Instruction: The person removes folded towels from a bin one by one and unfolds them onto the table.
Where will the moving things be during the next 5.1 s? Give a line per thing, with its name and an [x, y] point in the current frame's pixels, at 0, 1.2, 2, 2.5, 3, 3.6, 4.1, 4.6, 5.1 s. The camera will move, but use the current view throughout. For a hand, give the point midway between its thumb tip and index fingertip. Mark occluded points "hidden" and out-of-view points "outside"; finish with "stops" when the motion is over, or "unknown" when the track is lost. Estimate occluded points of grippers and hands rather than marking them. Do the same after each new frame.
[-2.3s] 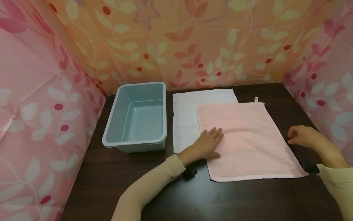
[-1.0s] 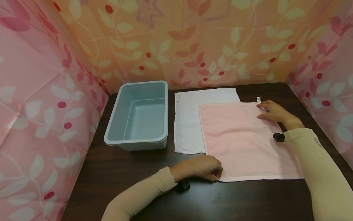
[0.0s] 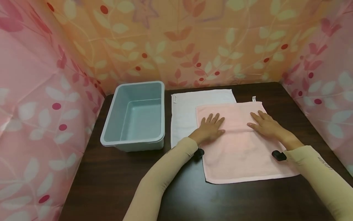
left hand: [225, 125] [245, 156] [243, 157] [228, 140] [197, 126] [196, 128] [200, 126] [207, 131] [207, 130]
right hand: [251, 117] [242, 114] [231, 113] [224, 109] [222, 105] [230, 104] [231, 104] unknown

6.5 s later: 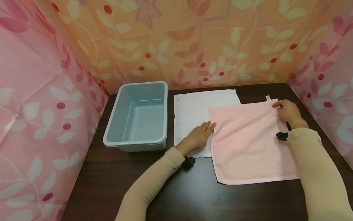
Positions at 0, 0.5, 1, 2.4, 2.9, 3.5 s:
pink towel: [255, 140] [256, 140] [256, 140] hidden hidden [262, 144]
right hand: [278, 106] [287, 118] [293, 139] unknown

